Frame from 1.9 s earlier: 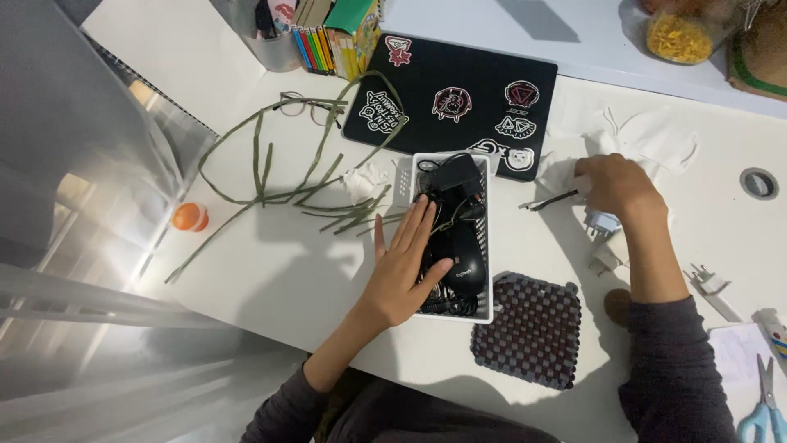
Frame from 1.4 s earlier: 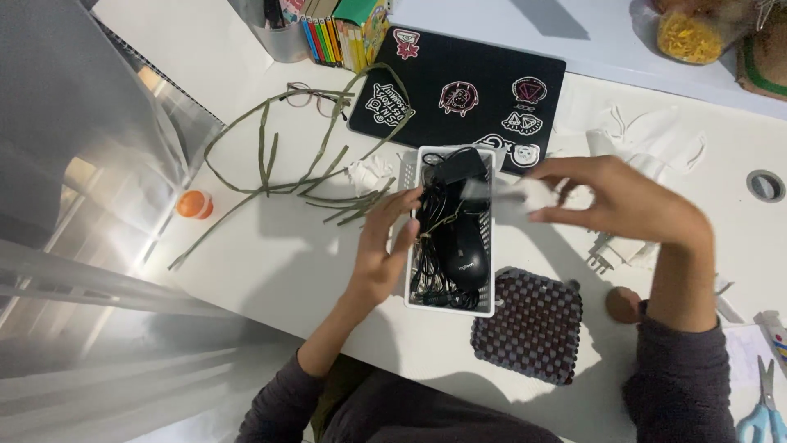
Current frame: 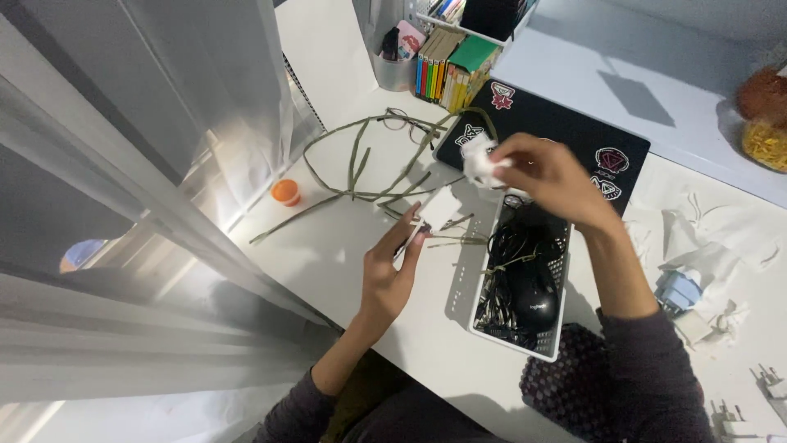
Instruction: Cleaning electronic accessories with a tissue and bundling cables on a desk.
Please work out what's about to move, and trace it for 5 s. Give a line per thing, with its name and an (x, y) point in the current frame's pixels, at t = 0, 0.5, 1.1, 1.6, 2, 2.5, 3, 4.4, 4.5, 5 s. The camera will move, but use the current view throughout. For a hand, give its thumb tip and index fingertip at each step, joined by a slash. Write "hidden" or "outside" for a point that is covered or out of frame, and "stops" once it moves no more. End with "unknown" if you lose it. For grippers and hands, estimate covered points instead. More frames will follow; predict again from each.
white Wi-Fi extender with antennas: (438, 209) (455, 200) (488, 205) (480, 184) (467, 185) (491, 226) (483, 211) (499, 202) (500, 204) (526, 206)
crumpled white tissue: (482, 161) (482, 188) (515, 168) (515, 175) (487, 193) (532, 188) (647, 167) (647, 170) (649, 170) outside
left hand: (423, 236)/(417, 208) (463, 216)/(461, 210) (467, 227)/(467, 198) (459, 209)/(483, 188) (471, 208)/(471, 172) (468, 225)/(490, 206) (486, 206)/(489, 212) (509, 199)/(508, 186) (511, 199)/(504, 181) (584, 195)/(578, 165)
right hand: (497, 182)/(491, 171) (481, 215)/(480, 193) (527, 179)/(518, 166) (509, 203)/(519, 177) (499, 225)/(489, 202) (534, 201)/(525, 187) (647, 178)/(647, 166) (648, 180)/(655, 167) (653, 178)/(660, 168) outside

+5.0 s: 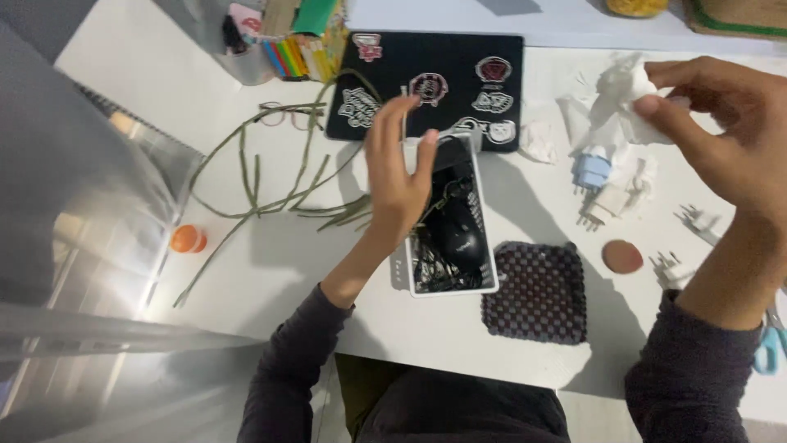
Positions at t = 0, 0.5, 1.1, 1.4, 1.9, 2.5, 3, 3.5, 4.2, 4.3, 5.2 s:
crumpled white tissue: (627, 98) (723, 226) (680, 247) (654, 207) (582, 159) (544, 159) (475, 197) (510, 206) (512, 210) (512, 202) (505, 182)
cream USB charger: (607, 204) (607, 204) (625, 210) (624, 195) (567, 198) (515, 204) (477, 230) (407, 263) (482, 171) (480, 172) (466, 193)
left hand: (431, 130)/(414, 101) (595, 241)/(612, 210) (606, 224)/(614, 191) (616, 203)/(608, 184) (530, 192)/(539, 161) (491, 219)/(482, 161) (464, 254)/(447, 206) (401, 277)/(407, 242) (476, 180)/(459, 157) (473, 190)/(458, 166) (472, 260)/(420, 173)
right hand: (639, 101)/(649, 77) (758, 229)/(752, 216) (678, 238)/(683, 227) (656, 216)/(662, 194) (561, 196)/(560, 161) (554, 199)/(540, 170) (497, 216)/(482, 198) (523, 195)/(495, 186) (483, 205)/(485, 177) (484, 195)/(487, 168) (471, 212)/(464, 171)

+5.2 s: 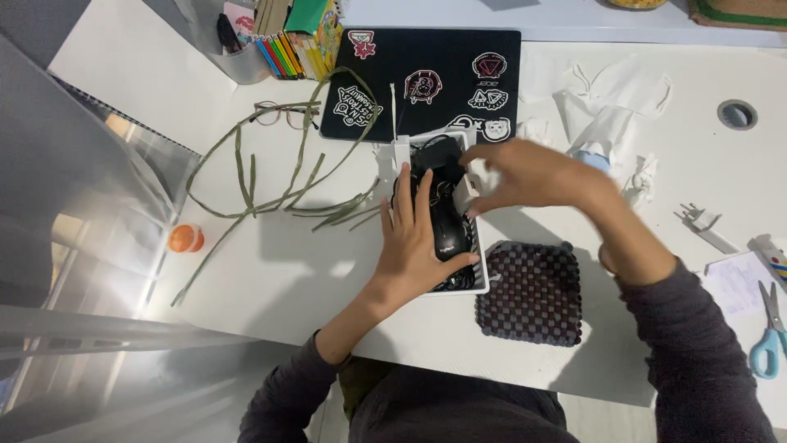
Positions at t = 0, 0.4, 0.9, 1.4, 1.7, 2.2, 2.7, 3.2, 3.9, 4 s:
crumpled white tissue: (510, 182) (626, 194) (612, 178) (550, 222) (541, 219) (486, 215) (563, 181) (595, 175) (620, 191) (649, 187)
light blue charger: (593, 161) (588, 168) (582, 164) (497, 210) (484, 209) (454, 191) (476, 254) (485, 211) (480, 215) (480, 215)
left hand: (476, 260)/(424, 172) (480, 242)/(447, 174) (452, 207)/(445, 174) (490, 231)/(484, 188) (481, 234)/(473, 184) (453, 210)/(447, 181) (477, 282)/(476, 232) (488, 231)/(488, 190) (484, 229)/(479, 191) (482, 233)/(474, 193)
right hand: (475, 212)/(470, 171) (589, 172)/(606, 167) (587, 186)/(615, 188) (516, 236)/(518, 218) (514, 241)/(506, 208) (501, 242)/(477, 218) (581, 204)/(564, 181) (606, 199)/(589, 176) (631, 200)/(618, 184) (660, 200)/(648, 186)

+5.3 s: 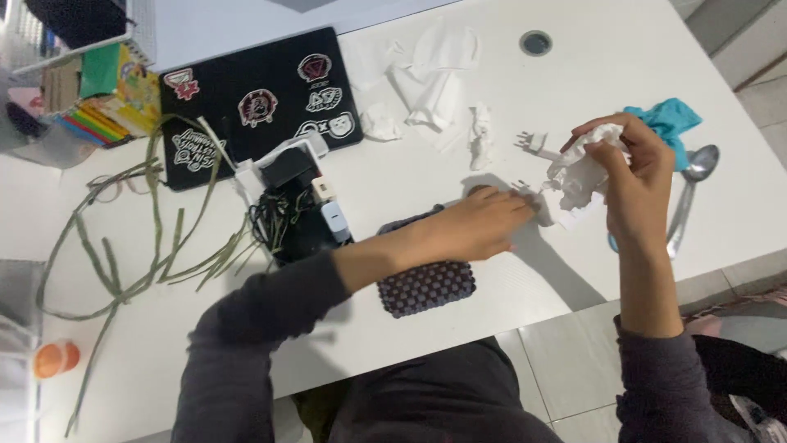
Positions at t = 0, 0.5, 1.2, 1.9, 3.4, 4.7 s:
crumpled white tissue: (583, 166) (625, 168) (385, 200) (267, 206) (377, 121) (393, 109)
white USB-C charger: (544, 204) (540, 202) (369, 224) (227, 225) (330, 253) (324, 264)
left hand: (509, 248)/(534, 208) (518, 218)/(530, 196) (389, 248)/(361, 193) (263, 225)/(266, 181) (358, 274)/(354, 231) (339, 284)/(333, 254)
right hand: (589, 151)/(579, 139) (652, 153)/(645, 141) (414, 212)/(373, 198) (296, 226)/(260, 196) (385, 114)/(377, 102) (403, 96)/(398, 90)

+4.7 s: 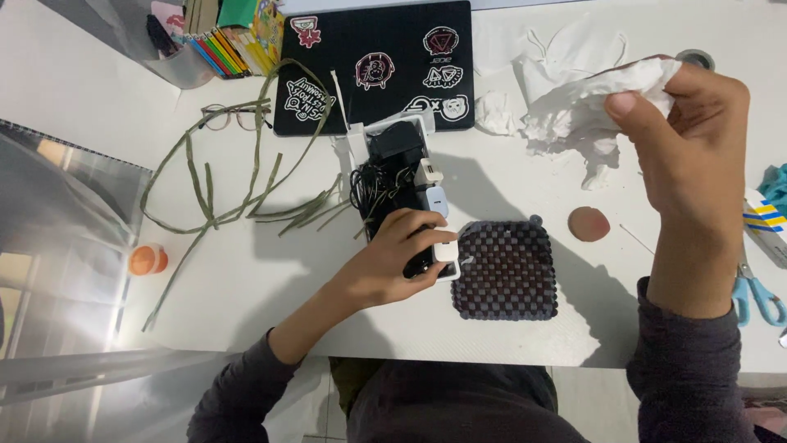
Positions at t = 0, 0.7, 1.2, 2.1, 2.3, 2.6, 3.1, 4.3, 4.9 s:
crumpled white tissue: (590, 108) (654, 141) (724, 207) (589, 192) (575, 155) (472, 152) (442, 218) (515, 192) (515, 194)
white USB-A charger: (685, 188) (685, 188) (685, 188) (531, 169) (462, 162) (432, 166) (413, 214) (408, 265) (418, 258)
left hand: (443, 269)/(453, 239) (460, 286)/(473, 250) (548, 260)/(563, 221) (548, 189)/(554, 125) (458, 166)/(483, 140) (437, 176)/(460, 165) (426, 240)/(406, 197) (400, 276)/(401, 258) (425, 271)/(416, 257)
right hand: (612, 96)/(605, 88) (661, 116)/(652, 115) (711, 204)/(724, 182) (553, 202)/(562, 143) (552, 185)/(552, 120) (487, 210)/(452, 170) (443, 240)/(432, 189) (509, 193)/(497, 178) (508, 196)/(496, 180)

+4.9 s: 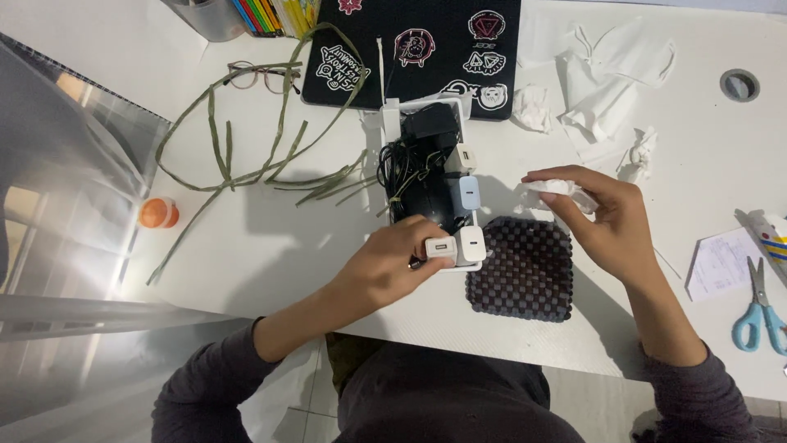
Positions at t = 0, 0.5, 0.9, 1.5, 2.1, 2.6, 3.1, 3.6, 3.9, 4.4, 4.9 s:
white plastic basket: (430, 187) (430, 187) (430, 187) (430, 187) (435, 197) (433, 181) (399, 18) outside outside outside outside
white Wi-Fi extender with antennas: (391, 119) (391, 119) (397, 112) (396, 124) outside stops
crumpled white tissue: (553, 196) (545, 198) (537, 207) (534, 215) (501, 241) (505, 234) (466, 48) outside outside outside outside
left hand: (448, 263)/(440, 248) (451, 270)/(455, 234) (400, 117)/(390, 86) (391, 141)/(378, 101) (404, 252)/(388, 269) (390, 233)/(373, 254) (360, 37)/(357, 60) outside (311, 23)/(323, 19) (306, 50)/(322, 42) (369, 125)/(336, 71)
right hand: (546, 197)/(535, 179) (532, 200)/(521, 182) (525, 211)/(511, 191) (519, 216)/(509, 204) (477, 230)/(472, 223) (479, 229)/(473, 199) (447, 23)/(448, 12) outside outside outside outside

